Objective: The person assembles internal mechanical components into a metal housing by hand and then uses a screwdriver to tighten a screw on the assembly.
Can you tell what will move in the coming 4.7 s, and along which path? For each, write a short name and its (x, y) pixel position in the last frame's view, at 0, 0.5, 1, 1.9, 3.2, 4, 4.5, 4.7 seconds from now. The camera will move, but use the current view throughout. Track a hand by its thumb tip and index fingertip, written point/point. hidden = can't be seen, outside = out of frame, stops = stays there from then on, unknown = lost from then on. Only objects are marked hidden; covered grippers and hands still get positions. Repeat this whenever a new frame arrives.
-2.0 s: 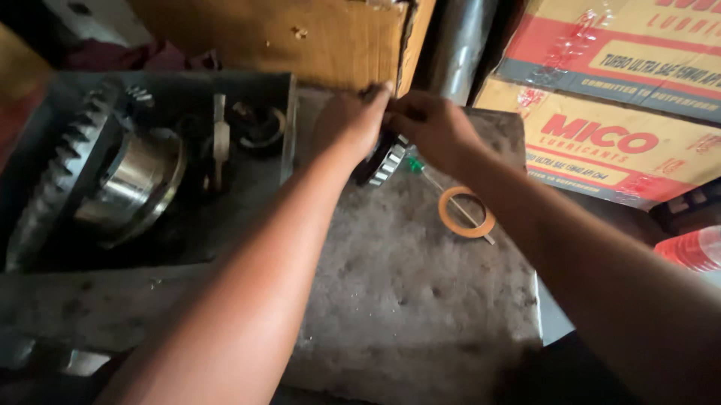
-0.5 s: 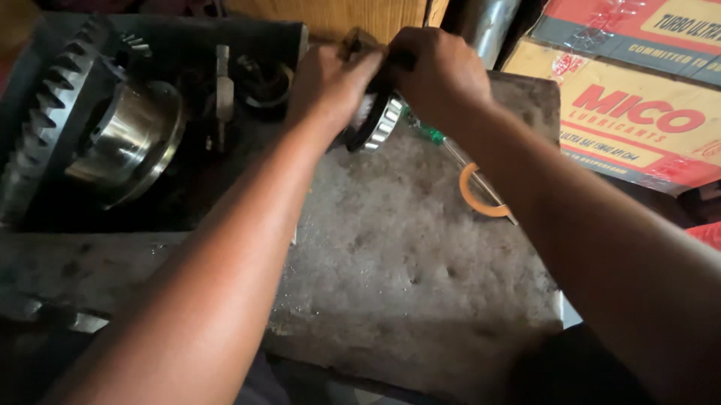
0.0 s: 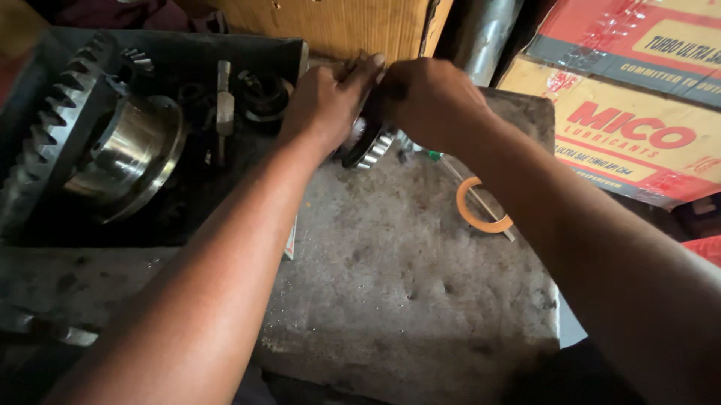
small dirty rag: (397, 126) (397, 127) (394, 96) (384, 74) (399, 82) (395, 99) (404, 101) (397, 98)
left hand: (379, 60)/(365, 88) (382, 63)/(359, 112) (371, 57)/(366, 79) (365, 61)/(361, 82) (386, 57)/(358, 86) (378, 56)/(365, 82) (381, 69)/(369, 77) (383, 60)/(368, 81)
right hand: (378, 107)/(390, 93) (380, 98)/(381, 86) (399, 61)/(399, 71) (391, 101)/(386, 71) (400, 84)/(413, 66) (404, 100)/(410, 83) (397, 110)/(402, 78) (395, 113)/(395, 78)

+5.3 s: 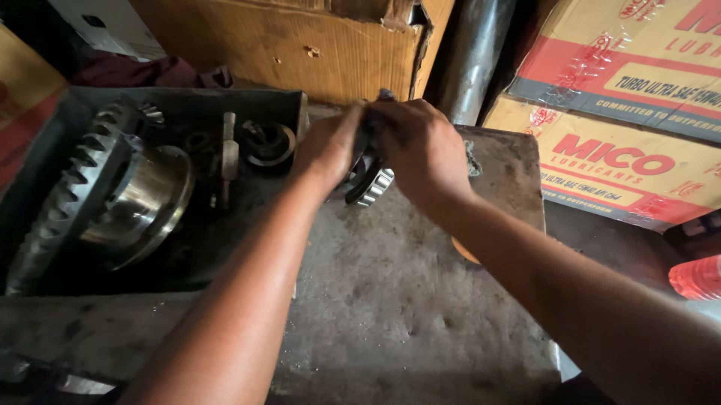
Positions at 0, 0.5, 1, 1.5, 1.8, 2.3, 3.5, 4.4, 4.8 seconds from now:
metal housing with roller bearing: (365, 172) (361, 171) (363, 168) (367, 179) (361, 178) (367, 177) (361, 180) (360, 187) (367, 180)
small dirty rag: (373, 119) (369, 114) (386, 124) (380, 126) (373, 129) (385, 127) (370, 126) (371, 146) (381, 131)
left hand: (356, 103)/(360, 126) (341, 106)/(352, 136) (351, 104)/(339, 154) (359, 92)/(351, 149) (355, 103)/(350, 142) (362, 103)/(363, 121) (353, 101)/(365, 139) (355, 95)/(365, 121) (360, 97)/(363, 129)
right hand: (383, 128)/(377, 106) (374, 132)/(367, 112) (387, 119)/(387, 100) (374, 126)/(381, 112) (378, 139)/(374, 113) (381, 112)/(389, 110) (371, 136)/(384, 140) (367, 155)/(370, 129) (375, 126)/(384, 108)

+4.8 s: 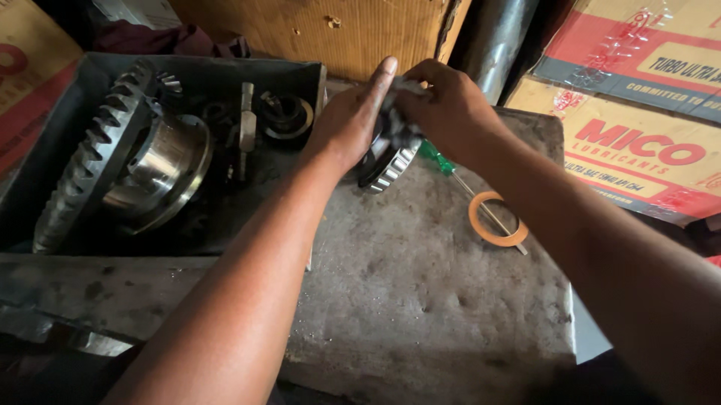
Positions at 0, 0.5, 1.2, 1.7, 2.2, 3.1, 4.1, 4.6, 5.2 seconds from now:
small dirty rag: (403, 104) (395, 112) (414, 121) (404, 134) (412, 129) (419, 111) (414, 92) (406, 103) (411, 89)
left hand: (385, 65)/(383, 102) (378, 65)/(385, 98) (394, 82)/(393, 99) (389, 83)/(389, 107) (392, 85)/(384, 126) (405, 99)/(383, 122) (391, 78)/(386, 113) (388, 74)/(385, 105) (374, 86)/(370, 118)
right hand: (397, 98)/(407, 80) (392, 118)/(396, 99) (400, 138)/(408, 118) (387, 154)/(400, 123) (404, 147)/(410, 122) (411, 115)/(415, 100) (408, 96)/(418, 80) (394, 108)/(401, 93) (400, 87)/(411, 74)

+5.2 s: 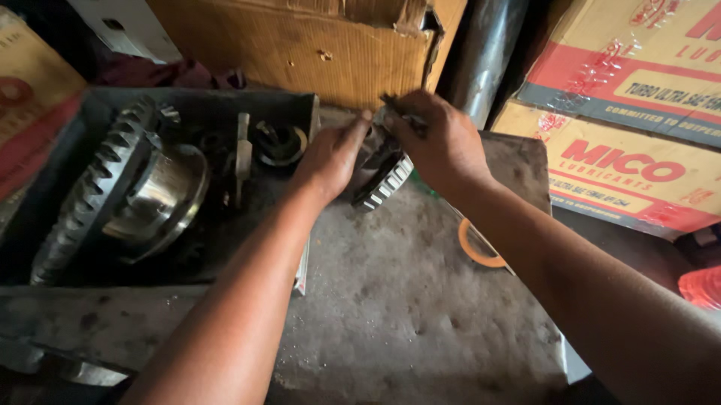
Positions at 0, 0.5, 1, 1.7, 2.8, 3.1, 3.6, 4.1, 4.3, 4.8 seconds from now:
metal housing with roller bearing: (380, 169) (372, 175) (375, 166) (375, 170) (378, 171) (377, 177) (380, 169) (373, 177) (370, 184) (376, 174)
small dirty rag: (399, 119) (376, 136) (407, 117) (392, 122) (392, 120) (387, 127) (409, 114) (383, 125) (379, 139) (389, 130)
left hand: (365, 116)/(363, 145) (359, 104)/(362, 122) (361, 105)/(357, 122) (359, 105)/(363, 136) stops
right hand: (388, 119)/(399, 106) (379, 152)/(377, 137) (390, 122)/(396, 98) (381, 126)/(385, 120) (382, 123)/(396, 116) (378, 137)/(388, 125) (387, 114)/(403, 107) (374, 125)/(388, 122) (370, 145)/(372, 125) (390, 133)/(383, 114)

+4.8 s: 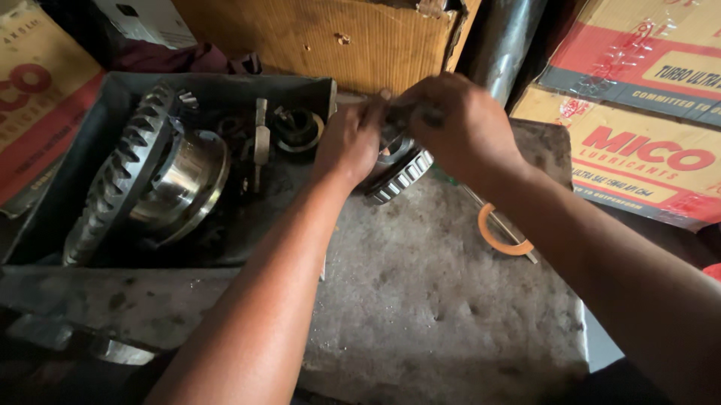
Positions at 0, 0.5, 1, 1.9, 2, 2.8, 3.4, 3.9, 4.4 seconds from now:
small dirty rag: (412, 115) (412, 114) (420, 111) (426, 109) (418, 115) (420, 113) (406, 116) (420, 108) (420, 111)
left hand: (385, 92)/(384, 122) (385, 90)/(390, 118) (386, 92)/(393, 106) (387, 98)/(394, 119) (387, 95)/(389, 114) (387, 96)/(387, 115) (384, 97)/(387, 127) (389, 95)/(391, 114) (389, 95)/(390, 116)
right hand: (413, 117)/(406, 98) (410, 123)/(417, 111) (418, 106)/(413, 95) (419, 104)/(419, 96) (417, 116)/(418, 107) (424, 106)/(421, 98) (412, 119)/(407, 104) (414, 104)/(419, 98) (424, 107)/(421, 98)

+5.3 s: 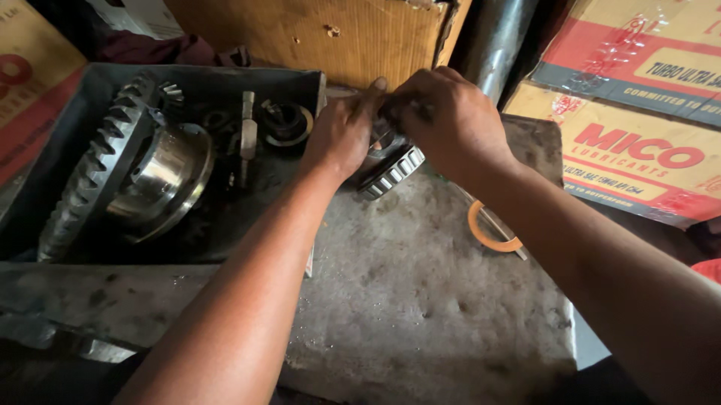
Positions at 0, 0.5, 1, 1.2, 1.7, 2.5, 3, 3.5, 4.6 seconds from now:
metal housing with roller bearing: (386, 155) (390, 153) (390, 149) (387, 150) (386, 159) (390, 155) (397, 148) (402, 141) (405, 143)
small dirty rag: (404, 109) (407, 100) (413, 93) (409, 102) (398, 110) (393, 109) (428, 102) (426, 88) (414, 78)
left hand: (380, 83)/(378, 112) (382, 83)/(380, 122) (379, 81)/(388, 96) (377, 86)/(388, 109) (379, 82)/(376, 124) (378, 77)/(383, 121) (393, 96)/(374, 139) (390, 105)/(391, 108) (400, 84)/(392, 115)
right hand: (406, 115)/(407, 104) (398, 113)/(409, 96) (405, 99)/(408, 93) (399, 103)/(406, 91) (397, 115)/(399, 101) (402, 110)/(391, 104) (434, 109)/(424, 96) (427, 89)/(415, 80) (423, 90)/(413, 54)

